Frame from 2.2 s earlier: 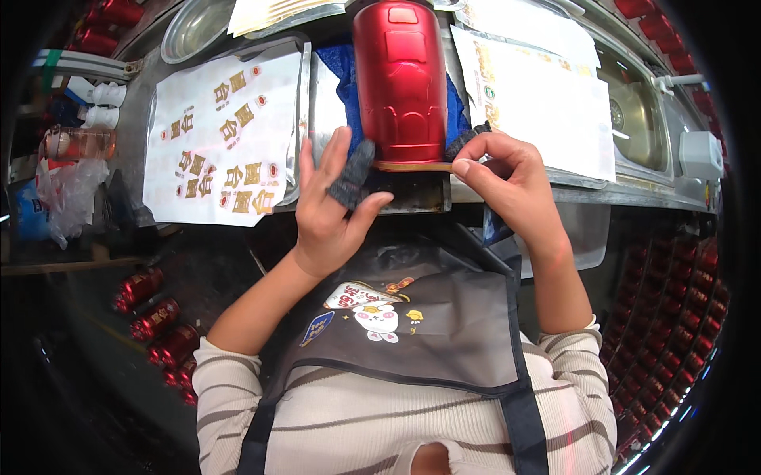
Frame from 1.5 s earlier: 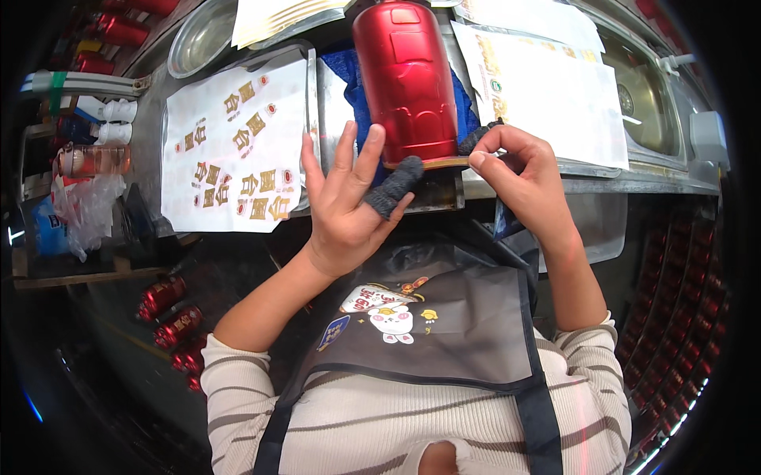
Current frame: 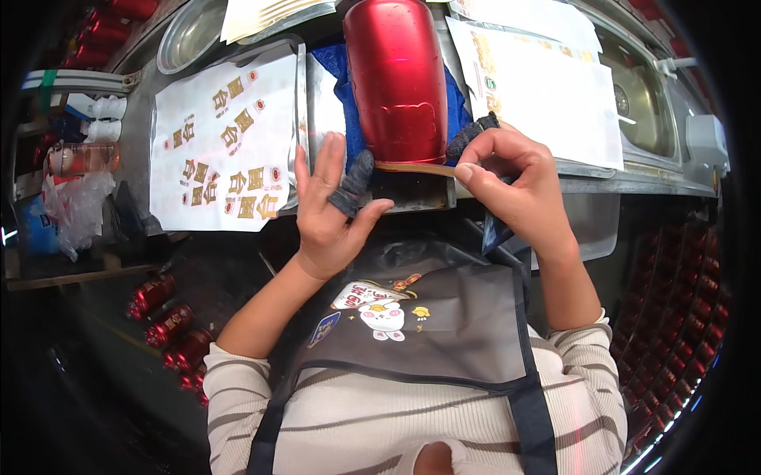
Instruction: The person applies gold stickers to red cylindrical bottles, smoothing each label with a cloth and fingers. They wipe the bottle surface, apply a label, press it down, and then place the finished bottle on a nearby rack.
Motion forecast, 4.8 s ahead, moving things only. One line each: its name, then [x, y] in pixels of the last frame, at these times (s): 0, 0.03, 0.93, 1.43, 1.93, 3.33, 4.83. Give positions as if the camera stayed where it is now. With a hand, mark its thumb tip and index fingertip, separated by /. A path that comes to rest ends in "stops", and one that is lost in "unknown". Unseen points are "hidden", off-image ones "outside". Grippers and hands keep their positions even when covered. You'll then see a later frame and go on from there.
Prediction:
dark blue squeegee card: [493, 233] [493, 234] [485, 218] [490, 219] [484, 209] hidden hidden
left hand: [385, 201]/[366, 160] [384, 202]/[366, 163] [414, 165]/[409, 116] [391, 192]/[388, 160] [410, 178]/[386, 118] [379, 188]/[355, 145] [412, 157]/[393, 98]
right hand: [462, 166]/[470, 170] [462, 165]/[470, 170] [455, 164]/[461, 164] [455, 160]/[462, 163] [453, 150]/[458, 155] [381, 172]/[437, 136] [443, 200]/[440, 176]

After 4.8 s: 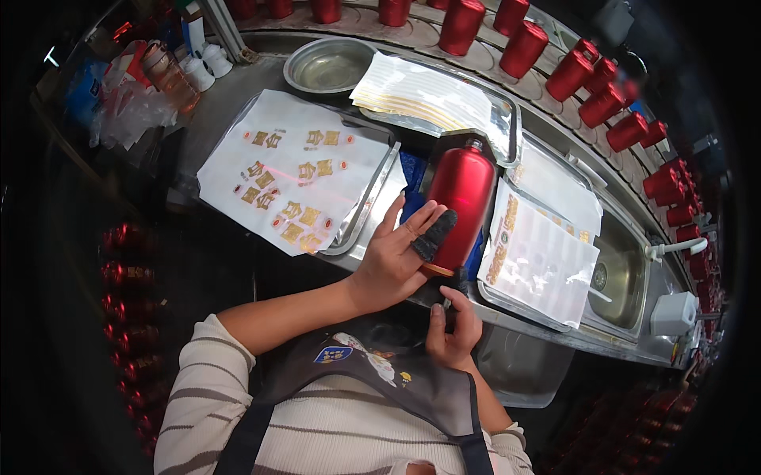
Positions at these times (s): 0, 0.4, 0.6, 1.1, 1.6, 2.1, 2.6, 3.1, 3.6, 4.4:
dark blue squeegee card: hidden hidden hidden hidden [470, 288] [471, 297] [519, 279] [542, 216] [583, 240] [595, 228]
translucent white cover sheet: [556, 188] [556, 188] [556, 188] [556, 188] [556, 188] [556, 188] [556, 188] [544, 183] [538, 193] [574, 173]
left hand: [435, 265]/[447, 220] [428, 260]/[436, 213] [428, 265]/[431, 211] [342, 144]/[324, 129] [328, 130]/[319, 116] [337, 139]/[333, 116] [431, 271]/[466, 199] [415, 262]/[408, 159] [456, 172]/[444, 106] [505, 135]/[508, 118]
right hand: [438, 305]/[445, 286] [430, 293]/[417, 276] [445, 302]/[439, 287] [473, 292]/[485, 272] [453, 283]/[470, 243] [447, 287]/[484, 243] [513, 237]/[518, 218] [548, 186]/[557, 181] [591, 216]/[593, 212] [606, 193]/[608, 192]

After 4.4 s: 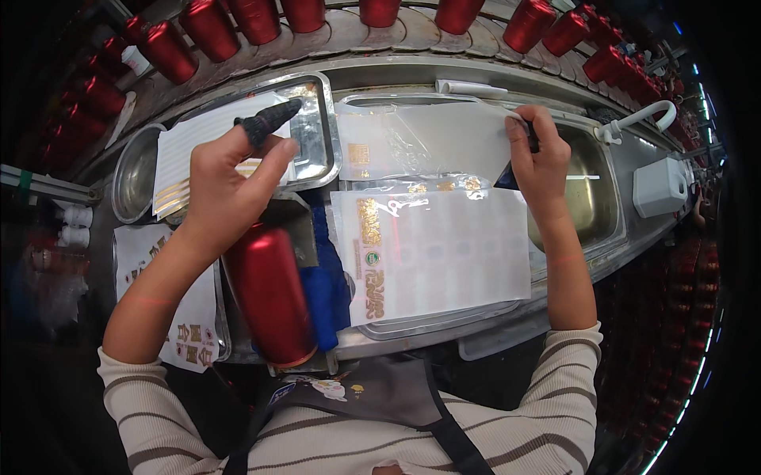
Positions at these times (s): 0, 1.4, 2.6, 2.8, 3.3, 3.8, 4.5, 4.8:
thin gold strip sticker: [296, 362] [296, 362] [296, 362] [296, 362] [294, 359] [292, 359] [281, 367] [285, 366]
dark blue squeegee card: [508, 177] [596, 360] [540, 161] [552, 193] [512, 245] [332, 334] [340, 327] [333, 341]
translucent white cover sheet: [426, 141] [569, 321] hidden hidden hidden hidden hidden hidden
square gold text decal: hidden hidden [528, 130] [521, 139] [481, 185] [266, 306] [277, 283] [280, 283]
left hand: [289, 156]/[285, 123] [328, 121]/[317, 89] [197, 272]/[185, 242] [209, 288]/[190, 252] [316, 350]/[243, 270] [301, 347]/[243, 269] [263, 303]/[248, 261] [264, 304]/[251, 251]
right hand: [510, 119]/[514, 115] [607, 342]/[606, 341] [533, 132]/[535, 133] [543, 167]/[544, 168] [495, 185]/[499, 177] [267, 292]/[274, 275] [282, 275]/[307, 243] [282, 295]/[314, 243]

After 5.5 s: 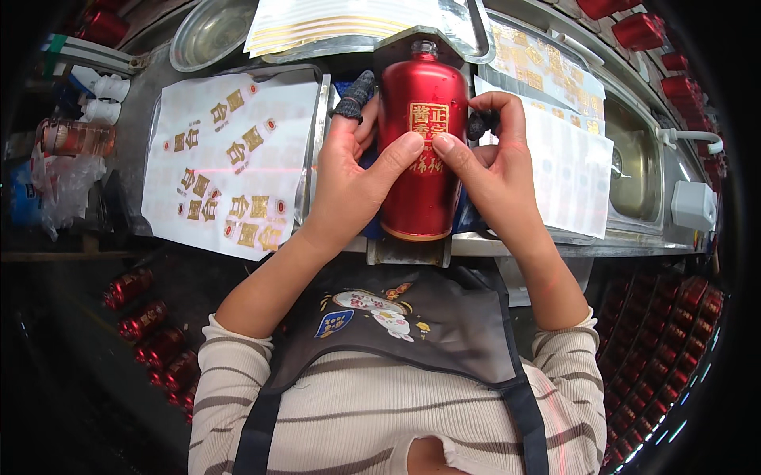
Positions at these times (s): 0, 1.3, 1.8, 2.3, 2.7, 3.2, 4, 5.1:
dark blue squeegee card: [472, 216] [486, 207] [473, 221] [469, 221] [468, 217] [501, 151] [448, 134] [472, 220]
left hand: [415, 135]/[393, 109] [374, 127]/[378, 90] [419, 159]/[385, 134] [418, 154]/[386, 115] [418, 155]/[387, 115] [431, 169]/[384, 104] [367, 145]/[382, 105] [439, 237]/[408, 124]
right hand: [439, 136]/[472, 107] [469, 132]/[473, 101] [443, 143]/[472, 105] [444, 145]/[469, 105] [442, 141]/[471, 107] [503, 138]/[518, 113] [442, 175]/[445, 165] [453, 205]/[467, 167]

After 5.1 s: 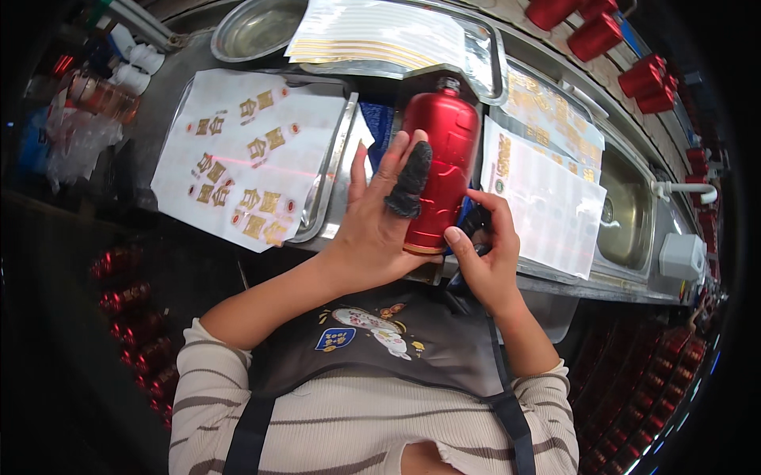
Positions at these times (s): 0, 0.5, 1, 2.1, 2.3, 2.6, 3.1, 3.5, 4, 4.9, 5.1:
dark blue squeegee card: [466, 243] [496, 277] [490, 274] [474, 242] [483, 263] [465, 243] [463, 243] [461, 244] [464, 241] [477, 183] [468, 186]
gold two-character decal with red emblem: [258, 104] [258, 104] [267, 89] [435, 179] [434, 163] stops
left hand: [434, 256]/[423, 147] [325, 155]/[305, 134] [275, 88]/[265, 85] [438, 133]/[443, 111] [447, 118]/[443, 105] [448, 114]/[444, 101] [450, 112]/[446, 99] [449, 113]/[448, 98] [427, 87]/[425, 74] [435, 107]/[426, 91] [437, 106]/[427, 92]
right hand: [450, 228]/[467, 196] [493, 229]/[502, 194] [489, 220]/[496, 191] [444, 247]/[469, 181] [460, 219]/[480, 167] [450, 181]/[473, 148] [446, 182]/[472, 150] [445, 181]/[473, 148] [451, 176]/[473, 146] [464, 113]/[465, 105] [457, 116]/[463, 107]

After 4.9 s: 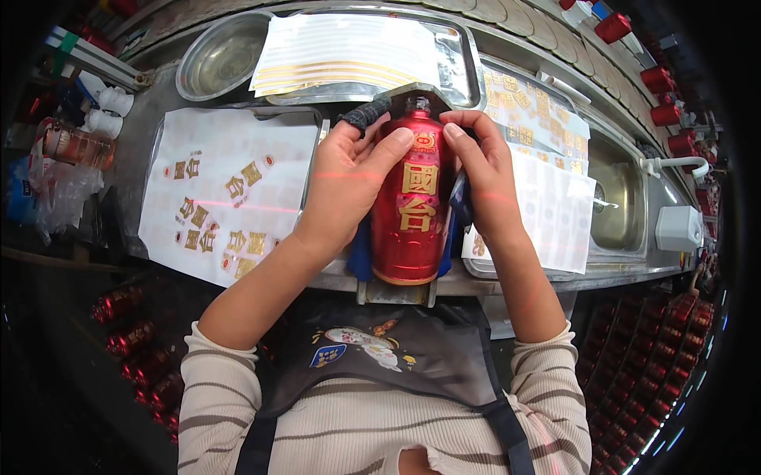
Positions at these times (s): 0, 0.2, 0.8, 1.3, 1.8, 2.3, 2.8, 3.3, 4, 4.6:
dark blue squeegee card: [461, 202] [453, 207] [449, 203] [468, 218] [453, 260] [450, 268] [460, 257] [446, 123] [407, 211] [458, 228]
left hand: [411, 132]/[399, 112] [413, 130]/[400, 113] [417, 124]/[404, 116] [407, 144]/[386, 129] [405, 208]/[380, 160] [407, 211]/[381, 158] [408, 201]/[384, 158] [416, 224]/[379, 161] [374, 206]/[363, 162] [401, 208]/[376, 157]
right hand: [442, 131]/[442, 120] [434, 136]/[441, 122] [433, 133]/[438, 123] [454, 154]/[451, 136] [440, 197]/[454, 160] [433, 200]/[454, 159] [456, 187]/[458, 165] [445, 124]/[451, 95] [405, 241]/[400, 235] [462, 215]/[481, 202]

